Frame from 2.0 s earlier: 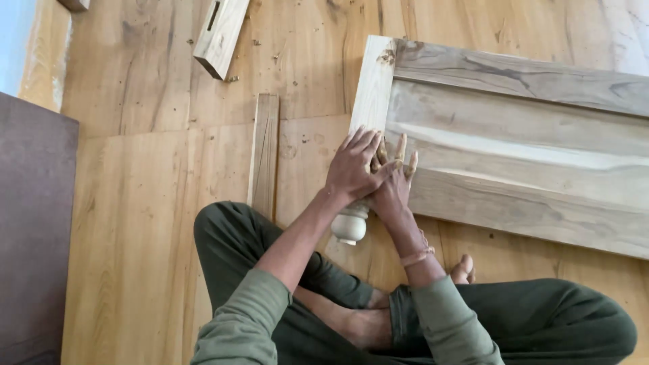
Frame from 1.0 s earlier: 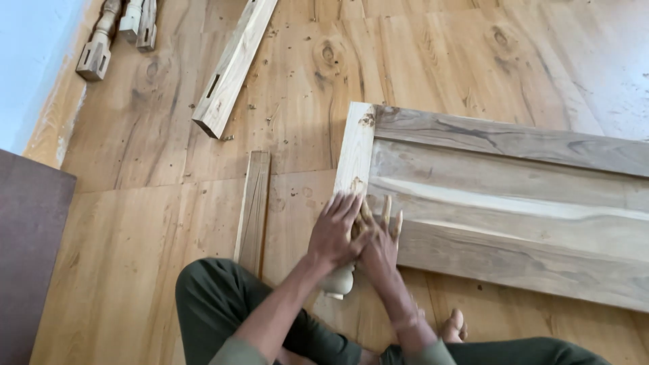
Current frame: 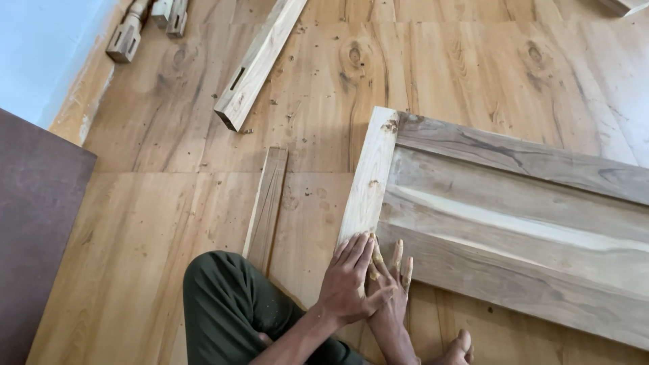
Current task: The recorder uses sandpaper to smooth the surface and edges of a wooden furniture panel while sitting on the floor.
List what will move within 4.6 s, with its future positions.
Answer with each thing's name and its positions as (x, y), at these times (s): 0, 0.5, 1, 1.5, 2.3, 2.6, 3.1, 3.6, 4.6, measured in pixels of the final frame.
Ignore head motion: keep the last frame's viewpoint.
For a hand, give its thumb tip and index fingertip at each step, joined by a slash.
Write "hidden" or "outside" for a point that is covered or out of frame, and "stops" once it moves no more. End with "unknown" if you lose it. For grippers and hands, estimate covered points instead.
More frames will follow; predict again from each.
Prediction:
dark red sandpaper piece: hidden hidden hidden hidden hidden hidden hidden (380, 196) (373, 230)
left hand: (393, 285)/(369, 235) (390, 257)/(371, 214) (389, 254)/(371, 212) (392, 235)/(374, 202) (389, 260)/(366, 221) (391, 232)/(373, 201) (399, 215)/(380, 185) (387, 229)/(372, 198) (370, 240)/(366, 213)
right hand: (363, 275)/(365, 248) (367, 255)/(369, 228) (368, 248)/(371, 228) (371, 243)/(374, 218) (366, 261)/(365, 237) (373, 243)/(375, 215) (376, 217)/(378, 196) (371, 245)/(374, 215) (379, 241)/(381, 226)

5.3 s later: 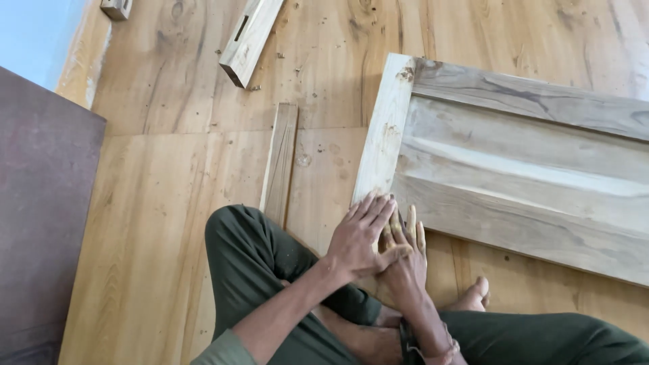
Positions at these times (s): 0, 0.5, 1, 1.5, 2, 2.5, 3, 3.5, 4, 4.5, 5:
dark red sandpaper piece: (390, 203) hidden hidden hidden (378, 172) (390, 180) (402, 189) (415, 197) (379, 208) (376, 212) (376, 206)
left hand: (408, 242)/(390, 192) (407, 217)/(392, 170) (409, 205)/(392, 163) (406, 195)/(390, 158) (390, 204)/(373, 168) (400, 199)/(383, 164) (410, 213)/(390, 173) (365, 218)/(362, 190) (363, 216)/(367, 187) (369, 222)/(375, 202) (373, 236)/(373, 204)
right hand: (375, 243)/(385, 208) (373, 223)/(387, 182) (375, 219)/(387, 180) (376, 216)/(383, 173) (361, 219)/(367, 182) (377, 223)/(383, 186) (384, 224)/(392, 189) (412, 207)/(414, 193) (390, 213)/(388, 213) (378, 229)/(377, 203) (381, 224)/(376, 201)

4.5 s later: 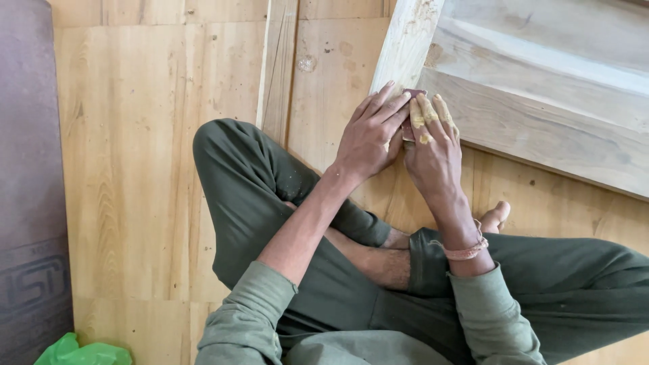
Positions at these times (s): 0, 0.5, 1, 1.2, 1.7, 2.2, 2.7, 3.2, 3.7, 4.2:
dark red sandpaper piece: (411, 114) (411, 106) (419, 90) (414, 100) (447, 94) (423, 102) (421, 109) (425, 78) (429, 68) (442, 93)
left hand: (400, 127)/(411, 100) (404, 144)/(406, 102) (416, 129)/(419, 81) (412, 136)/(413, 86) (405, 105)/(407, 65) (409, 104)/(412, 94) (410, 131)/(419, 105) (412, 112)/(419, 84) (424, 120)/(420, 79) (424, 120)/(436, 77)
right hand: (411, 135)/(413, 102) (415, 128)/(413, 100) (424, 119)/(423, 93) (423, 115)/(420, 85) (443, 97)/(446, 83) (430, 103)/(431, 95) (430, 128)/(421, 113) (433, 93)/(426, 85) (436, 97)/(430, 91) (445, 107)/(443, 94)

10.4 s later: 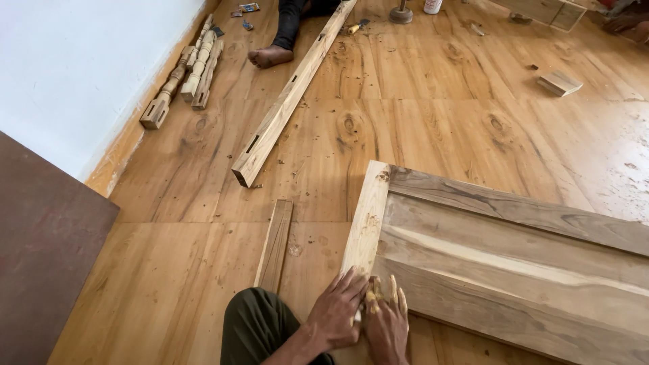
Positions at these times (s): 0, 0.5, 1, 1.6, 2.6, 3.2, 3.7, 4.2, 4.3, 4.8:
dark red sandpaper piece: (370, 283) (375, 264) (373, 263) (372, 246) (366, 243) (369, 277) (370, 273) (376, 278) (376, 275) (376, 263)
left hand: (355, 320)/(364, 279) (358, 306)/(368, 260) (366, 309)/(369, 264) (364, 294)/(366, 253) (361, 289)/(359, 248) (363, 315)/(363, 270) (366, 322)/(364, 277) (374, 320)/(370, 277) (374, 320)/(372, 279) (374, 309)/(371, 267)
right hand: (368, 302)/(371, 279) (376, 283)/(376, 270) (380, 281)/(375, 266) (378, 268)/(372, 255) (374, 269)/(364, 252) (375, 293)/(368, 278) (376, 296)/(369, 276) (381, 294)/(376, 277) (379, 293)/(376, 276) (383, 283)/(376, 269)

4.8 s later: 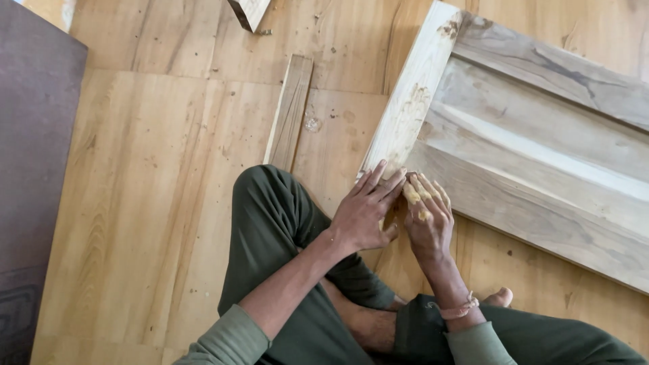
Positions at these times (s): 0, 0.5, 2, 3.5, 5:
dark red sandpaper piece: (409, 176) (408, 171) (403, 136) (396, 138) hidden
left hand: (397, 229)/(400, 180) (389, 222)/(398, 172) (390, 190)/(395, 145) (402, 179)/(389, 142) (403, 172)/(399, 138)
right hand: (413, 200)/(407, 185) (403, 206)/(406, 173) (389, 193)/(397, 156) (372, 186)/(388, 158) (381, 189)/(392, 161)

